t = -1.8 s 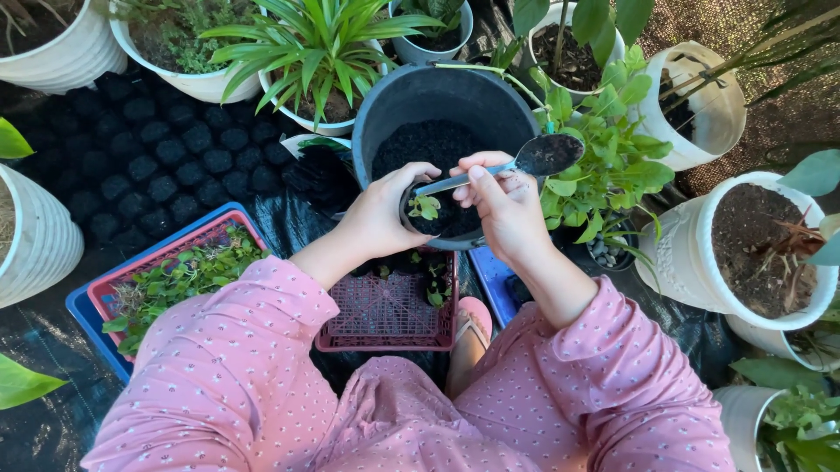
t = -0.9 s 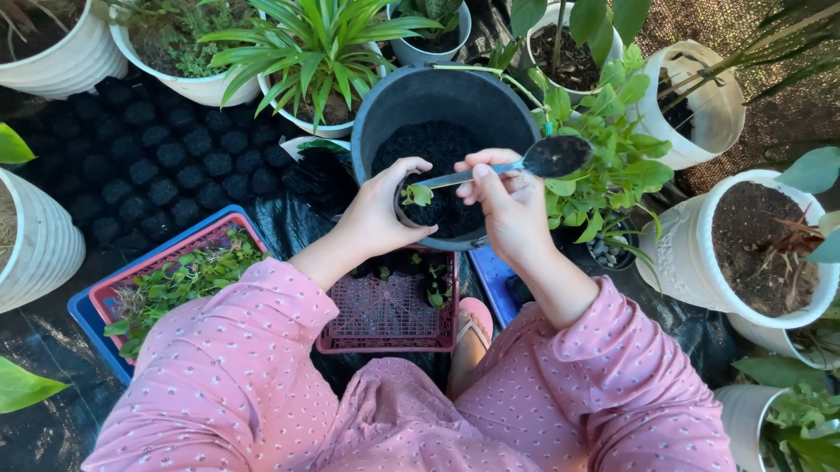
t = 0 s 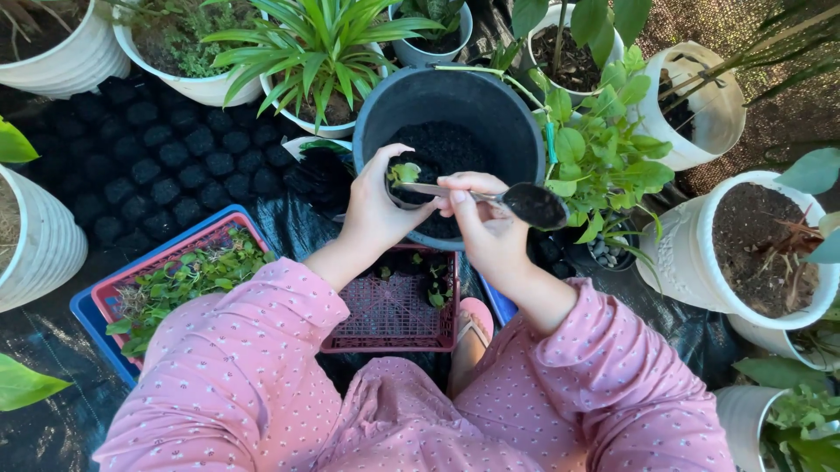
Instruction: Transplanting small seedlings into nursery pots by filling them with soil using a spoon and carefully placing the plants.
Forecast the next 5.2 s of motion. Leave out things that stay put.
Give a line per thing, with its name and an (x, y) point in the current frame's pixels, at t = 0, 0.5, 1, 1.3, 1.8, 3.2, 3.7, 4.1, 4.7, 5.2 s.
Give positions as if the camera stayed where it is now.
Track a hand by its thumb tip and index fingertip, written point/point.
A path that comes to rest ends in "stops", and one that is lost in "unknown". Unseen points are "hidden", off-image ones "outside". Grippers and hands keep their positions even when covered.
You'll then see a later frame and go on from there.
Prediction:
metal spoon: (491, 198) (500, 170) (490, 160) (487, 157) (466, 166) (482, 235) (500, 208) (504, 201) (507, 194) (506, 185)
small black nursery pot with seedling: (409, 182) (415, 190) (426, 213) (431, 222) (435, 231) (419, 198) (424, 212) (426, 213) (430, 220) (429, 223)
left hand: (433, 201)/(411, 147) (435, 215)/(422, 160) (439, 247)/(445, 179) (432, 256)/(446, 196) (436, 268)/(452, 207) (437, 233)/(428, 161) (441, 248)/(442, 168) (440, 252)/(445, 168) (439, 259)/(451, 173) (439, 260)/(453, 175)
right hand: (453, 189)/(445, 184) (467, 168)/(457, 162) (463, 173)/(459, 168) (465, 178)/(461, 170) (448, 192)/(442, 193) (468, 230)/(455, 211) (455, 203)/(464, 202) (454, 204)/(461, 203) (460, 202)/(465, 198) (466, 197)/(467, 194)

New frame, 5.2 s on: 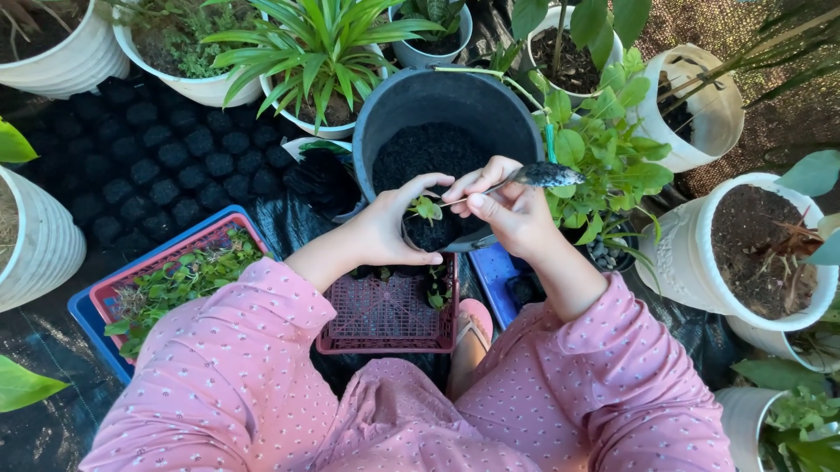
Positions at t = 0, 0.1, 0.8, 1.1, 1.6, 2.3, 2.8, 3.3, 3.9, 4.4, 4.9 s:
metal spoon: (505, 185) (504, 186) (553, 160) (507, 143) hidden hidden hidden hidden hidden hidden hidden
small black nursery pot with seedling: (429, 223) (430, 222) (410, 189) (393, 189) (375, 225) (381, 279) (482, 418) outside (498, 395) (414, 320) (414, 292)
left hand: (439, 260)/(453, 175) (439, 258)/(452, 174) (423, 220)/(416, 164) (413, 216)/(403, 161) (401, 219)/(398, 171) (406, 237)/(385, 186) (439, 299)/(426, 229) (451, 327)/(422, 253) (463, 321)/(443, 261) (404, 327)/(396, 290) (409, 308)/(403, 282)
right hand: (466, 197)/(467, 194) (462, 198)/(464, 197) (522, 151)/(529, 157) (492, 147)/(487, 146) (477, 204)/(473, 204) (430, 190)/(415, 171) (427, 306)/(437, 217) (458, 333)/(447, 235) (466, 328)/(464, 237) (513, 333)/(517, 240) (515, 320)/(510, 240)

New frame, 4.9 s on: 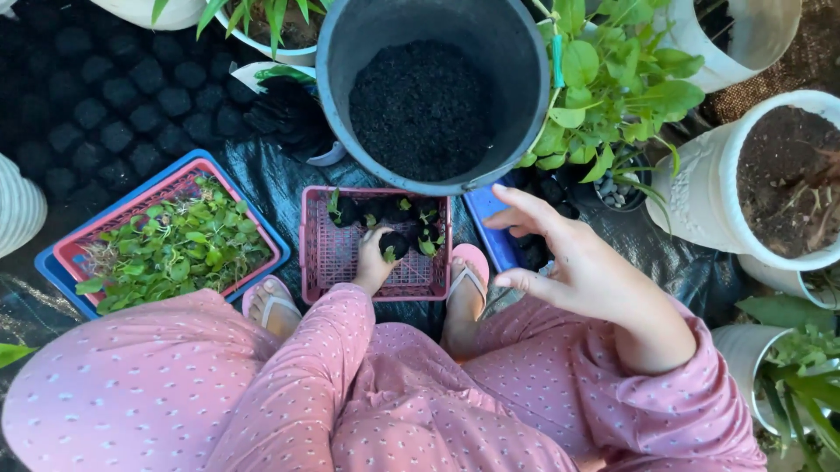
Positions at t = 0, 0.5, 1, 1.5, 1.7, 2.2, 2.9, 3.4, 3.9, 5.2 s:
left hand: (400, 256)/(391, 229) (403, 251)/(386, 230) (409, 248)/(387, 226) (408, 250)/(386, 228) (390, 261)/(378, 227) (378, 248)/(364, 220) (350, 228)/(325, 207) (335, 227)/(309, 210) (339, 216)/(326, 197) (334, 263)/(341, 228)
right hand: (502, 280)/(497, 185) (498, 273)/(487, 186) (488, 275)/(475, 193) (487, 271)/(473, 189) (485, 262)/(475, 180) (479, 262)/(478, 182) (485, 257)/(481, 182) (495, 240)/(494, 170) (483, 223)/(469, 179) (513, 225)/(509, 228)

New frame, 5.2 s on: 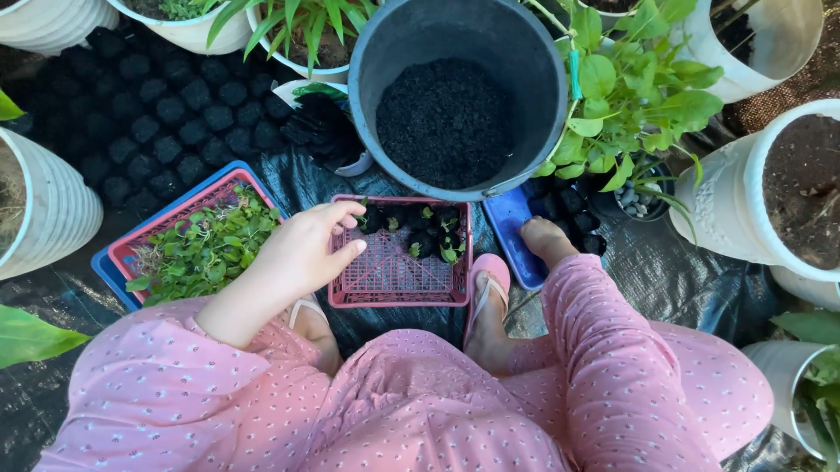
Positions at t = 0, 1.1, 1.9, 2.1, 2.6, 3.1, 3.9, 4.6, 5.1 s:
metal spoon: hidden hidden hidden hidden hidden hidden (464, 125) (507, 56) (464, 89)
small black nursery pot: hidden (477, 251) (438, 189) (426, 162) (430, 158) (406, 140) (413, 146) (411, 142) (411, 140)
left hand: (355, 246)/(362, 214) (415, 279)/(437, 219) (451, 230)/(446, 152) (446, 196)/(432, 125) (450, 193)/(441, 123) (435, 175)/(406, 111) (436, 182)/(413, 116) (440, 180)/(415, 114) (441, 173)/(417, 110)
right hand: (531, 229)/(527, 233) (492, 224)/(470, 223) (460, 119)/(453, 119) (470, 116)/(473, 113) (480, 143)/(471, 140) (476, 143)/(470, 147) (477, 126)/(469, 126) (466, 83)/(477, 61) (433, 104)/(436, 98)

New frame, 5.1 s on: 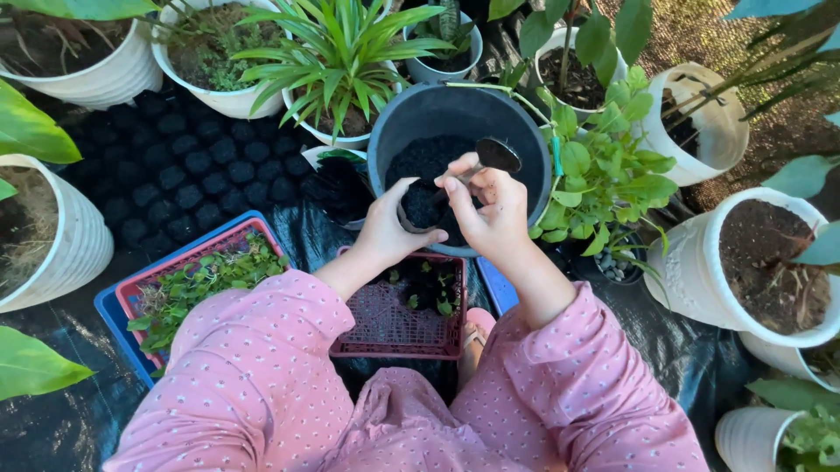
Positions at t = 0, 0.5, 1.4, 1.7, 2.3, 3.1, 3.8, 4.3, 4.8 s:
metal spoon: (472, 172) (472, 175) (456, 194) (451, 195) (448, 205) (447, 215) (467, 181) (470, 177) (442, 210)
small black nursery pot: (423, 207) (425, 212) (426, 215) (425, 214) (425, 216) (419, 209) (424, 214) (431, 222) (429, 230)
left hand: (447, 236)/(429, 183) (448, 245)/(432, 192) (447, 242)/(432, 189) (446, 242)/(432, 188) (448, 242)/(433, 189) (442, 226)/(430, 177) (445, 233)/(432, 184) (448, 250)/(439, 197) (454, 256)/(442, 216)
right hand: (448, 182)/(450, 177) (445, 186)/(447, 190) (433, 197)/(432, 202) (434, 200)/(431, 202) (430, 200)/(426, 203) (430, 208)/(425, 216) (438, 190)/(447, 197) (441, 195)/(448, 199) (426, 215)/(415, 218)

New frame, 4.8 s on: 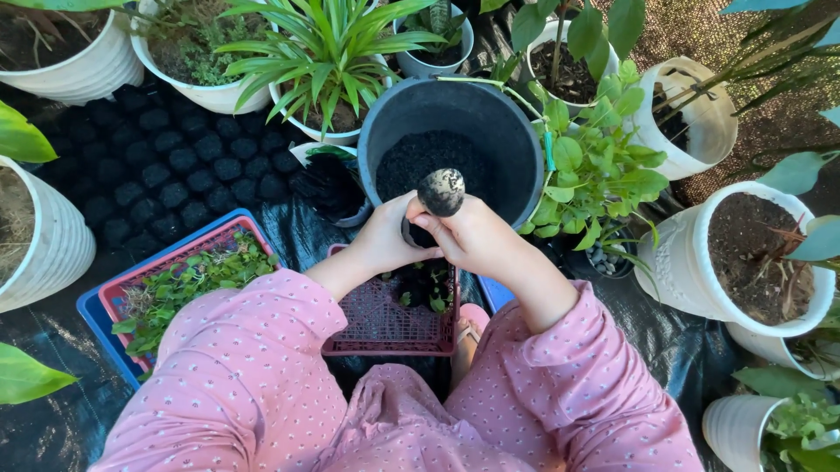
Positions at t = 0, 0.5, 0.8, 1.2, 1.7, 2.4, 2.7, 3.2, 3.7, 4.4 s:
metal spoon: (434, 207) (435, 216) (436, 215) (512, 161) (476, 189) (467, 182) (466, 181) (461, 184) (454, 199) (437, 224)
small black nursery pot: (421, 227) (416, 212) (414, 210) (413, 210) (412, 209) (413, 208) (417, 211) (426, 222) (431, 234) (422, 212)
left hand: (447, 253)/(434, 213) (435, 231)/(428, 185) (434, 230)/(426, 181) (434, 228)/(423, 178) (429, 216)/(420, 174) (432, 222)/(421, 178) (437, 228)/(427, 181) (449, 253)/(441, 197) (446, 270)/(448, 221) (439, 244)/(434, 192)
right hand: (418, 213)/(407, 216) (416, 215)/(409, 224) (421, 211)/(413, 228) (481, 162)/(479, 158) (446, 183)/(460, 183) (437, 181)/(445, 179) (437, 183)/(447, 180) (429, 200)/(438, 198) (422, 213)/(429, 211) (413, 225)/(404, 227)

